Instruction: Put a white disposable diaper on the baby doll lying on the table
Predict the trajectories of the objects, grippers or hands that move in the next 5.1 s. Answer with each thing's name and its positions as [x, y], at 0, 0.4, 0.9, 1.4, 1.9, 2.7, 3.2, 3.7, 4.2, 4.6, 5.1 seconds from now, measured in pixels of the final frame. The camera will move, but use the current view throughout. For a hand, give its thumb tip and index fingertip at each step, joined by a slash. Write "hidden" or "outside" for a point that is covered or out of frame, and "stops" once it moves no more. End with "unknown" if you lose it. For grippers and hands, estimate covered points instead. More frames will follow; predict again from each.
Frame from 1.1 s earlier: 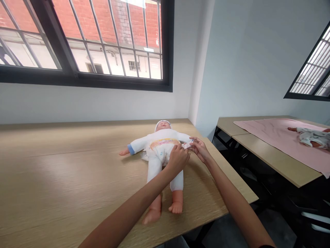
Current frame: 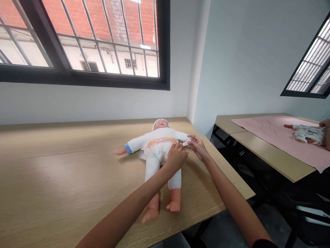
right hand: [188, 141]/[189, 137] [187, 142]/[188, 137] [187, 142]/[188, 138] [187, 142]/[188, 137] [191, 139]/[189, 137] [186, 141]/[187, 143] [187, 141]/[187, 142] [186, 141]/[187, 141] [186, 140]/[188, 144] [188, 139]/[189, 142] [176, 138]/[176, 140]

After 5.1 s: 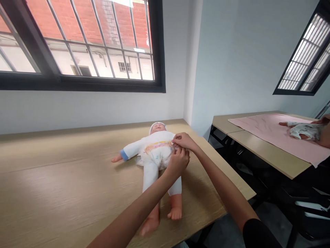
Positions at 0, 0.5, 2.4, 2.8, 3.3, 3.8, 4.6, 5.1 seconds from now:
left hand: [186, 156]/[185, 153] [188, 156]/[186, 152] [137, 158]/[142, 155] [138, 154]/[139, 150] [139, 158]/[145, 152] [142, 153]/[144, 151] [145, 149]/[144, 148] [133, 158]/[136, 152]
right hand: [173, 141]/[173, 143] [180, 133]/[178, 138] [195, 143]/[195, 141] [195, 143]/[195, 141] [194, 143]/[195, 141] [194, 142]/[195, 141] [195, 141]/[196, 139] [173, 144]/[171, 143]

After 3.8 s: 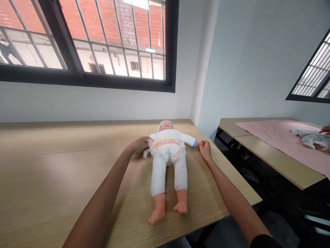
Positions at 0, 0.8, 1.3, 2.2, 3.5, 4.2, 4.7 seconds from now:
left hand: [152, 149]/[153, 147] [155, 145]/[154, 144] [144, 152]/[146, 147] [160, 142]/[156, 139] [163, 147]/[160, 144] [158, 142]/[156, 142] [163, 143]/[161, 143]
right hand: [201, 143]/[202, 142] [202, 142]/[203, 140] [181, 142]/[179, 141] [174, 142]/[175, 137] [186, 143]/[183, 146] stops

